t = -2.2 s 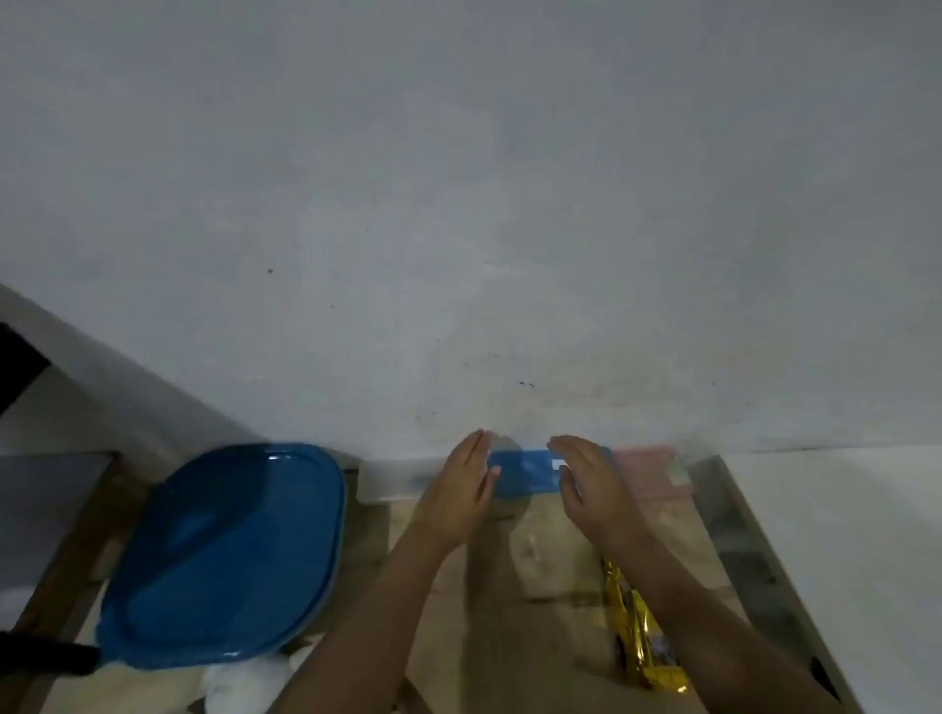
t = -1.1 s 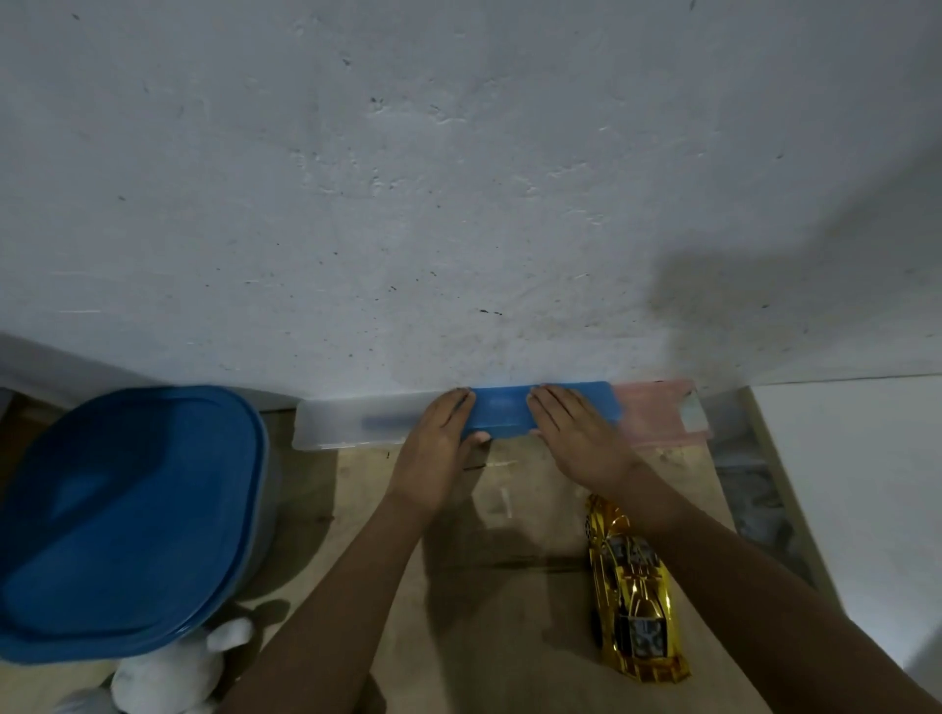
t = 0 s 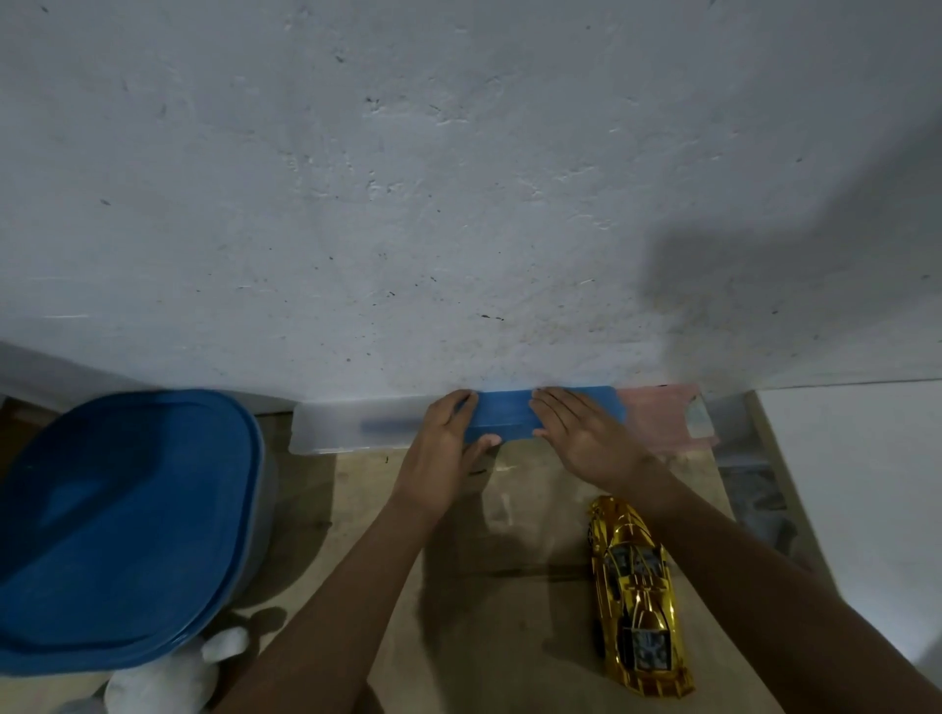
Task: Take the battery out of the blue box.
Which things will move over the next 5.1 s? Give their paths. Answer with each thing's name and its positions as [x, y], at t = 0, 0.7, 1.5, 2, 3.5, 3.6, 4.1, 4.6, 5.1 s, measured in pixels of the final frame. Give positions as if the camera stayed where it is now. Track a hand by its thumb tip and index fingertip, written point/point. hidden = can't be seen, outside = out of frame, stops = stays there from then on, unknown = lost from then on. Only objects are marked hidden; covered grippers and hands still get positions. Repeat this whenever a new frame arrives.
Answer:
bunch of AA batteries: hidden hidden [535, 414] hidden hidden hidden [553, 437] [539, 461] [541, 478]
left hand: [494, 428]/[471, 383] [501, 437]/[479, 385] [486, 400]/[487, 382] [486, 397]/[495, 380] [482, 399]/[491, 385] [481, 397]/[490, 383] [479, 395]/[483, 384] [471, 400]/[477, 387] [472, 416]/[473, 394]
right hand: [533, 420]/[537, 399] [542, 417]/[543, 401] [565, 436]/[555, 411] [504, 457]/[497, 420] [587, 413]/[605, 415] [587, 418]/[600, 410] [539, 433]/[558, 430] [520, 465]/[533, 445] [528, 479]/[536, 459]

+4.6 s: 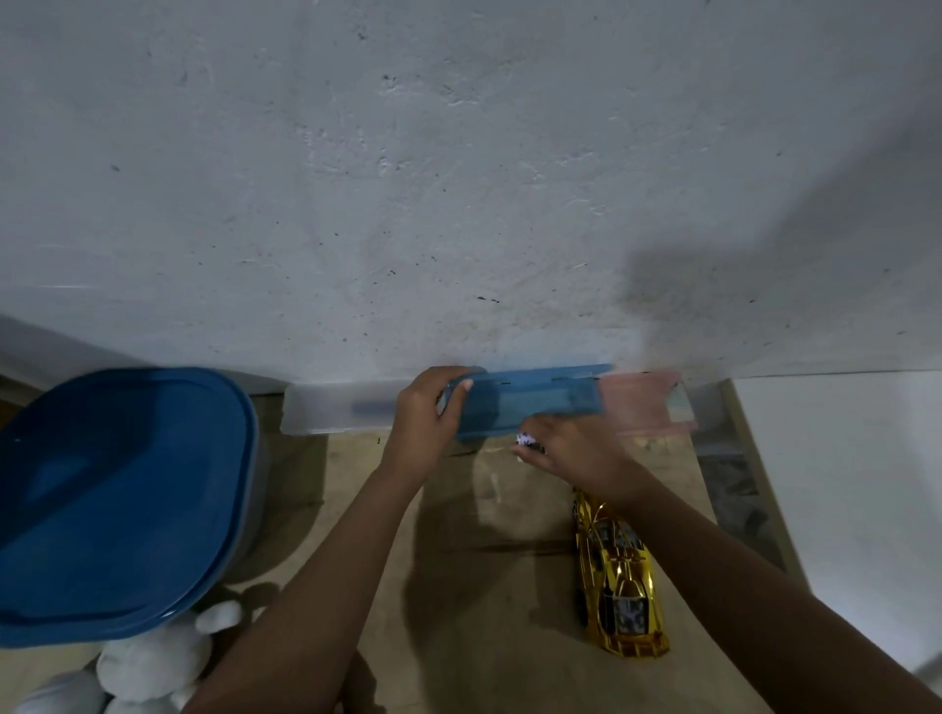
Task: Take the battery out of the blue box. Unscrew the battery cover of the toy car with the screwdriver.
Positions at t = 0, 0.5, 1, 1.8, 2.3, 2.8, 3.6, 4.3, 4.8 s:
bunch of AA batteries: [528, 440] [530, 457] [547, 448] stops
clear plastic box: [350, 408] [350, 408] [350, 408] [350, 408] [353, 405] [362, 405] [354, 403] [362, 405] [369, 402]
black-handled screwdriver: hidden hidden hidden hidden hidden hidden [301, 409] [301, 409] [334, 420]
left hand: [465, 381]/[470, 368] [465, 396]/[466, 375] [453, 461]/[469, 423] [335, 446]/[297, 415] [319, 431]/[272, 407] [320, 421]/[276, 408] [310, 416]/[282, 402] [307, 437]/[284, 411] [308, 440]/[290, 413]
right hand: [510, 444]/[522, 426] [518, 457]/[525, 439] [540, 429]/[531, 412] [390, 439]/[361, 406] [372, 428]/[363, 393] [398, 460]/[380, 404] [339, 396]/[364, 390] [371, 385]/[373, 388] [392, 415]/[382, 401]

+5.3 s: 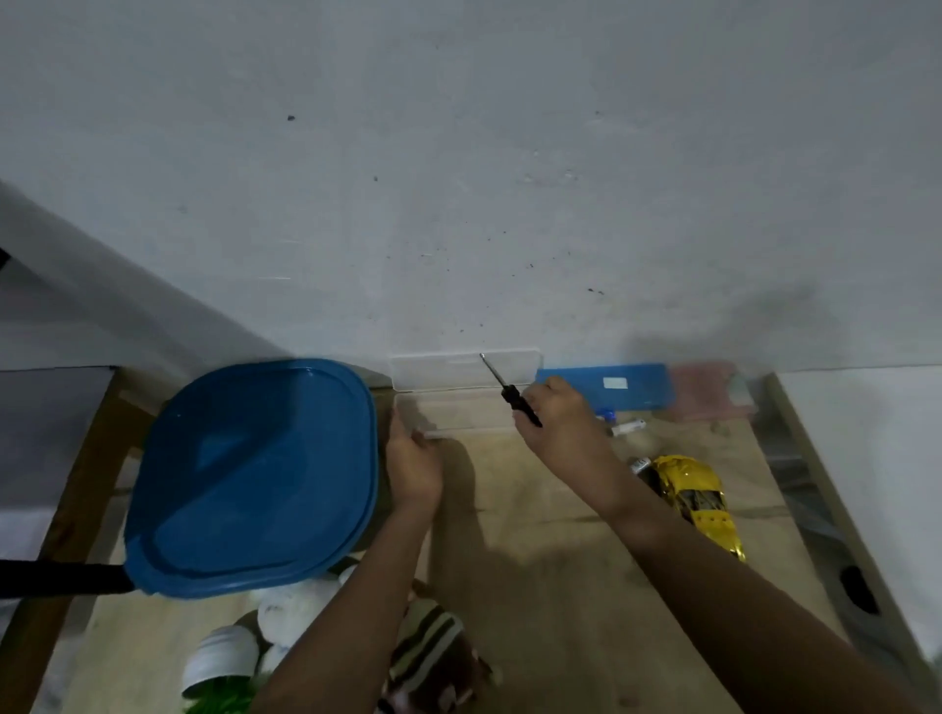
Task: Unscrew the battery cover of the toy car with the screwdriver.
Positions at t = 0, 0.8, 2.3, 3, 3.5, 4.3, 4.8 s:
gold toy car: [695, 502] [692, 498] [734, 459] [762, 463] [733, 480] [590, 464] [646, 393]
black-handled screwdriver: [512, 395] [809, 545] [903, 634] [903, 634] [903, 634] [795, 486] outside
black battery cover: hidden hidden [783, 484] [806, 493] [768, 503] [620, 483] [685, 419]
left hand: [418, 435]/[402, 406] [760, 542]/[712, 476] [816, 537]/[760, 436] [820, 573]/[821, 426] [767, 568]/[778, 475] [641, 536]/[613, 452] [694, 482]/[680, 381]
right hand: [521, 407]/[530, 406] [764, 538]/[772, 542] [809, 403]/[800, 373] [813, 396]/[809, 361] [783, 419]/[772, 387] [738, 473]/[735, 471] [857, 378]/[861, 371]

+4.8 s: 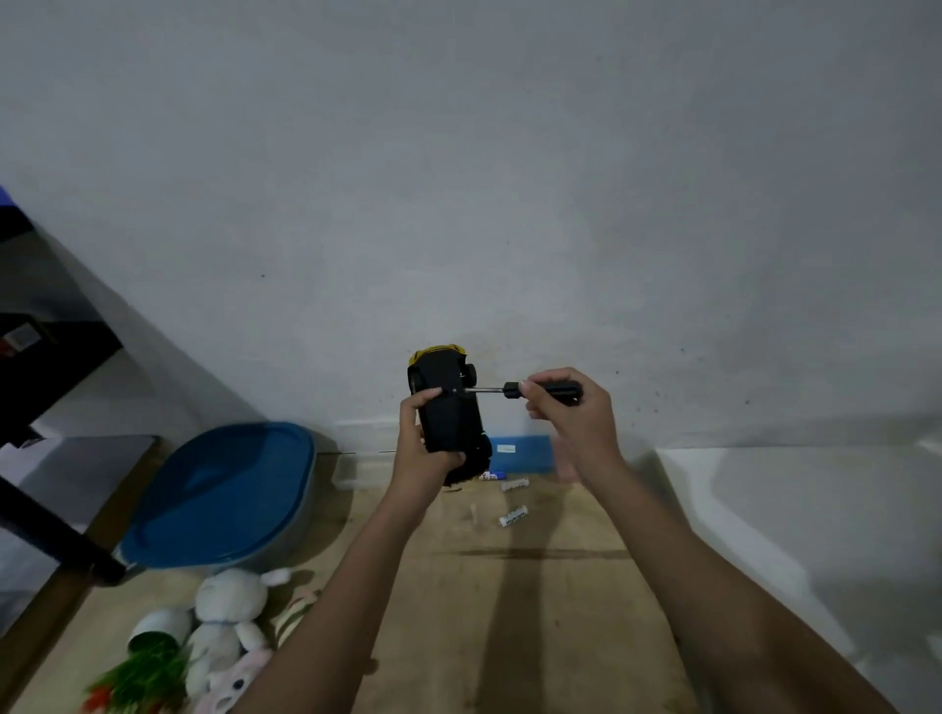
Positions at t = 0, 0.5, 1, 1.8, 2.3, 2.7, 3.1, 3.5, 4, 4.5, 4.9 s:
gold toy car: [449, 414] [441, 429] [434, 440] [447, 449] [440, 446] [443, 447] [432, 447] [430, 450] [432, 450] [433, 450] [424, 458]
black-handled screwdriver: [521, 390] [501, 410] [489, 422] [481, 428] [471, 425] [462, 432] [459, 431] [451, 430] [450, 428] [446, 429] [443, 434]
black battery cover: [450, 418] [443, 432] [439, 445] [447, 451] [440, 447] [445, 448] [434, 450] [432, 453] [434, 453] [435, 453] [426, 459]
left hand: [463, 461]/[443, 394] [455, 476]/[435, 406] [444, 487]/[431, 421] [450, 493]/[445, 427] [447, 488]/[439, 422] [448, 493]/[441, 424] [440, 489]/[426, 424] [439, 494]/[423, 427] [441, 493]/[425, 427] [441, 495]/[425, 427] [435, 500]/[415, 434]
right hand: [526, 385]/[532, 383] [510, 399]/[515, 395] [493, 407]/[507, 404] [495, 400]/[494, 406] [470, 393]/[481, 382] [466, 383]/[475, 381] [479, 396]/[482, 399] [470, 411]/[460, 408] [452, 400]/[466, 392] [469, 415]/[447, 401] [454, 413]/[453, 397]

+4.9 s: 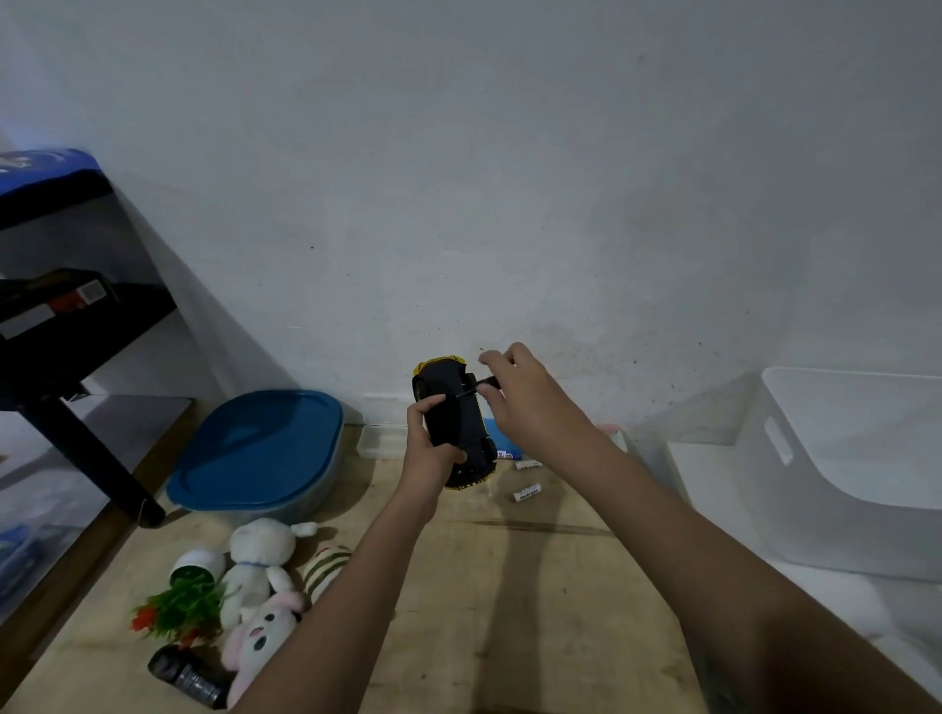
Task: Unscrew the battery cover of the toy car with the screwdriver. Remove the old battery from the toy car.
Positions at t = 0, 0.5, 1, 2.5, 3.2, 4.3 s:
gold toy car: [453, 423] [444, 426] [442, 446] [466, 476] [439, 480] [454, 450]
black-handled screwdriver: [484, 384] [464, 395] [558, 388] hidden hidden [606, 555]
black battery cover: [455, 424] [444, 427] [444, 446] [466, 472] [481, 450] [537, 545]
blue and white battery: hidden hidden hidden hidden [437, 469] [451, 438]
blue and white battery: hidden hidden hidden hidden [439, 481] [454, 450]
blue and white battery: hidden hidden hidden hidden [440, 493] [456, 462]
left hand: [461, 461]/[446, 401] [450, 467]/[434, 404] [449, 484]/[435, 424] [462, 518]/[462, 456] [439, 520]/[432, 449] [460, 485]/[445, 416]
right hand: [485, 380]/[484, 367] [470, 379]/[472, 383] [573, 394]/[566, 386] [485, 463]/[485, 460] [501, 444]/[500, 447] [524, 459]/[519, 460]

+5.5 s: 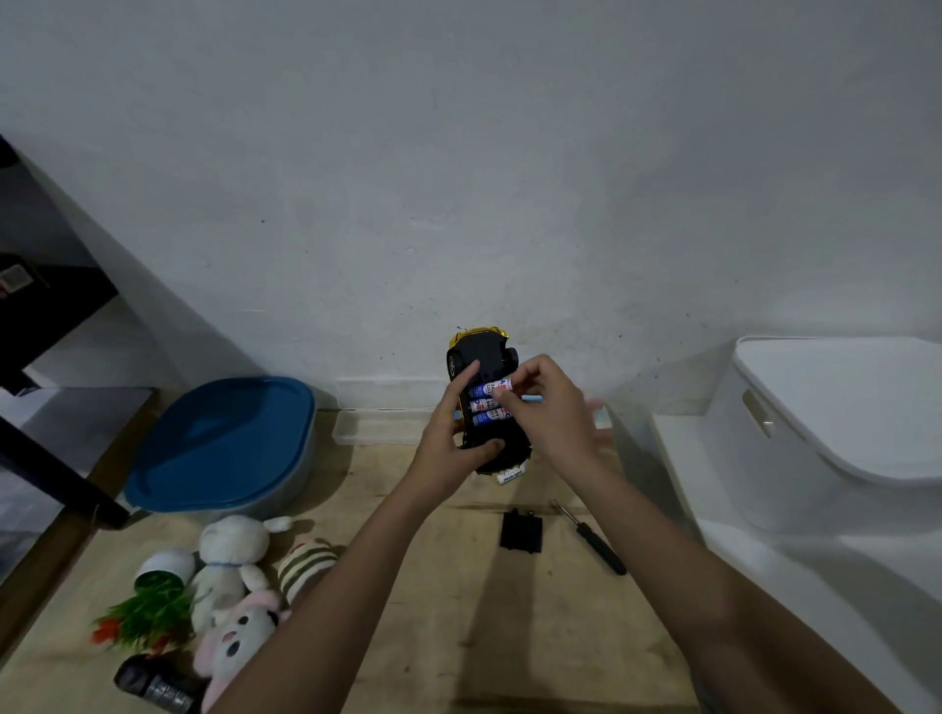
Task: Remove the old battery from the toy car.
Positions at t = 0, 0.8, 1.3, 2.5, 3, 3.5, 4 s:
gold toy car: [487, 400] [479, 403] [493, 408] [485, 404] [474, 392] [465, 379] [471, 380]
blue and white battery: [490, 389] hidden hidden hidden [553, 404] [529, 397] [545, 396]
blue and white battery: [487, 403] [480, 404] [500, 411] [511, 372] hidden hidden hidden
blue and white battery: [490, 415] [483, 417] hidden [488, 417] [480, 405] [477, 394] [483, 396]
left hand: [498, 443]/[481, 367] [500, 446]/[472, 364] [503, 470]/[484, 371] [493, 458]/[469, 360] [489, 448]/[454, 355] [492, 437]/[447, 344] [495, 439]/[453, 345]
right hand: [496, 385]/[514, 381] [495, 402]/[510, 383] [482, 413]/[507, 409] [508, 369]/[507, 367] [554, 360]/[548, 382] [509, 378]/[495, 382] [518, 381]/[507, 392]

